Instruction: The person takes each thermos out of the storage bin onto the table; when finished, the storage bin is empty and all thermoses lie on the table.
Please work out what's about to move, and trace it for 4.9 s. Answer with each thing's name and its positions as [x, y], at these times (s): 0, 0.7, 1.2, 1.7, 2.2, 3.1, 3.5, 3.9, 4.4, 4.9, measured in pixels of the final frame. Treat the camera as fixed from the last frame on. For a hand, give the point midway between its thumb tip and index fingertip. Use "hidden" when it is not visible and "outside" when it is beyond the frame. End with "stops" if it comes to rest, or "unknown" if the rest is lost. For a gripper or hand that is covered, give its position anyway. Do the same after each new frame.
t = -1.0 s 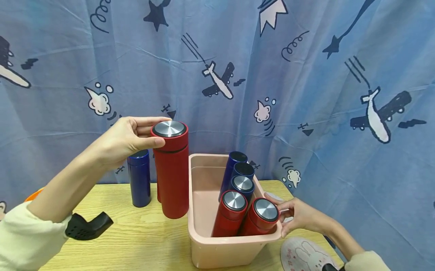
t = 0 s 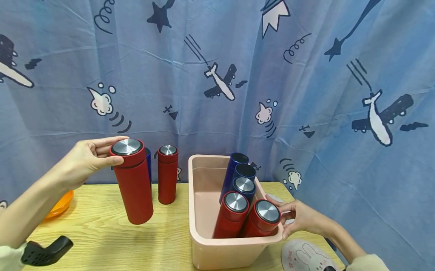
matte red thermos with silver top: [134, 181] [129, 192] [132, 193] [121, 191] [113, 186] [112, 183] stops
left hand: [135, 148] [133, 164] [138, 165] [126, 164] [117, 159] [116, 156] [114, 159] [113, 158] [111, 159] [109, 137]

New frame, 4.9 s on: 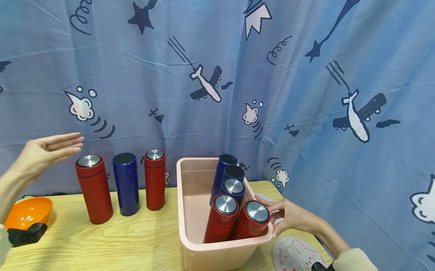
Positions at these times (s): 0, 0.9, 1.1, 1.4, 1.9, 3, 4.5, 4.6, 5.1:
glossy blue thermos with black top: [222, 175] [222, 175] [222, 175] [222, 175] [222, 175] [222, 175] [210, 187] [209, 189] [200, 199]
left hand: [90, 143] [185, 155] [198, 156] [205, 162] [217, 164] [229, 161] [219, 166] [218, 167] [209, 176]

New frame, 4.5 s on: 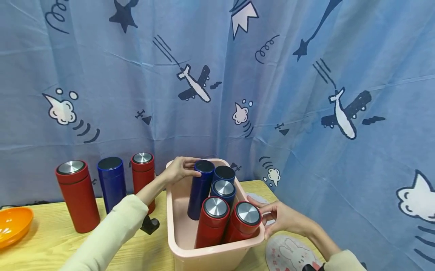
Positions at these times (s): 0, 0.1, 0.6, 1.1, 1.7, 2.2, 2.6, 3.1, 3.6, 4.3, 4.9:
glossy blue thermos with black top: [200, 190] [199, 191] [189, 203] [190, 205] [186, 204] [183, 190] [184, 183] [183, 167] [172, 163] [148, 169] [130, 186]
left hand: [209, 167] [208, 169] [199, 178] [199, 182] [196, 178] [190, 161] [190, 152] [185, 132] [172, 124] [149, 126] [131, 146]

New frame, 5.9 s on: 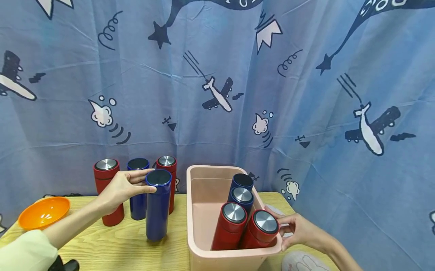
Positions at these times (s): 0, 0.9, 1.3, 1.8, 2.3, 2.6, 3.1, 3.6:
glossy blue thermos with black top: [158, 205] [165, 208] stops
left hand: [162, 178] [171, 181] [172, 179] [172, 180] [173, 181] [172, 180] [171, 180] [168, 181]

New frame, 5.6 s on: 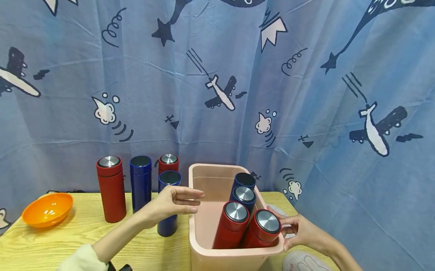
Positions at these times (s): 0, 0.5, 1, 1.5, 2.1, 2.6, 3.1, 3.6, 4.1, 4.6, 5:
left hand: [207, 201] [228, 205] [234, 209] [238, 210] [239, 211] [237, 216] [239, 218] [239, 218] [237, 215] [233, 210] [233, 203]

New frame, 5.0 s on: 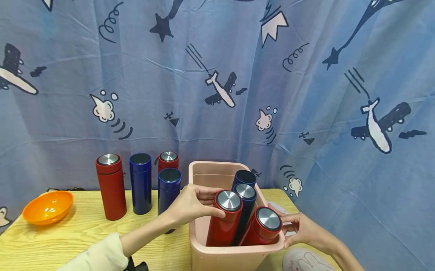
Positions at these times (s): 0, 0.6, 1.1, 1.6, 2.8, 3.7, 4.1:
glossy red thermos with silver top: [224, 221] [218, 212] [211, 205] [210, 191] [168, 200] [155, 217] [152, 221]
left hand: [233, 201] [226, 186] [218, 173] [215, 150] [173, 156] [158, 180] [156, 189]

